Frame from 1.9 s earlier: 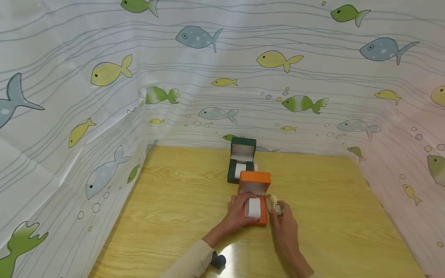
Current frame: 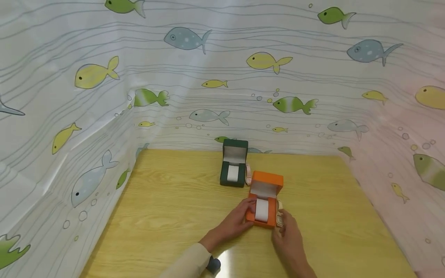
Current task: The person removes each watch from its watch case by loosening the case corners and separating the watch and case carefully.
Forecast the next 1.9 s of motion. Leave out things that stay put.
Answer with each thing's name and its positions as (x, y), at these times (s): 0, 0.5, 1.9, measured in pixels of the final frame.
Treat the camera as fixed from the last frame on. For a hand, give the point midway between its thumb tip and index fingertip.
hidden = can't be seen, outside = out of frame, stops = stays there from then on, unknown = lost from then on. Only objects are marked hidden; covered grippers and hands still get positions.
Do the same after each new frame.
orange watch case: (264, 199) (268, 193) (270, 172)
white watch cushion: (262, 210) (265, 204) (269, 182)
cream strap watch: (280, 215) (283, 205) (284, 181)
left hand: (249, 219) (254, 213) (254, 198)
right hand: (273, 221) (270, 214) (276, 192)

